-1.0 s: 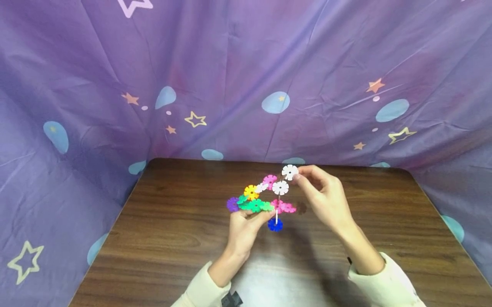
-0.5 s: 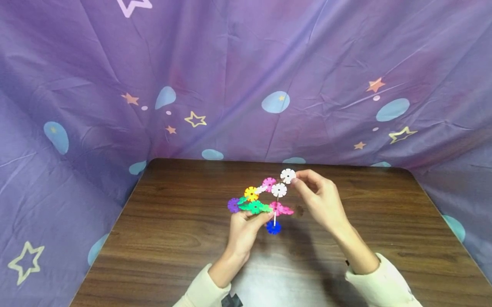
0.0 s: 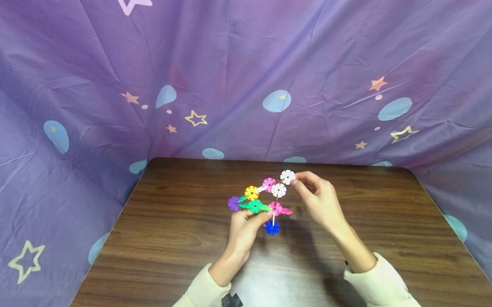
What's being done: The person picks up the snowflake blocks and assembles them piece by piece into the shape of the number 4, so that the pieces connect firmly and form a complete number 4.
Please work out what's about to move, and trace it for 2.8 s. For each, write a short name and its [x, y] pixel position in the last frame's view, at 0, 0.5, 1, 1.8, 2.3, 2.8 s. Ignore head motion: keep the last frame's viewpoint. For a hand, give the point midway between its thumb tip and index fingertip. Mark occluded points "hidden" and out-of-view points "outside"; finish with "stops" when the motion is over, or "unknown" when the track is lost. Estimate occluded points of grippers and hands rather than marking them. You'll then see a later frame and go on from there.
right hand: [298, 180] [296, 183] [293, 185] [289, 189] [287, 192] unknown

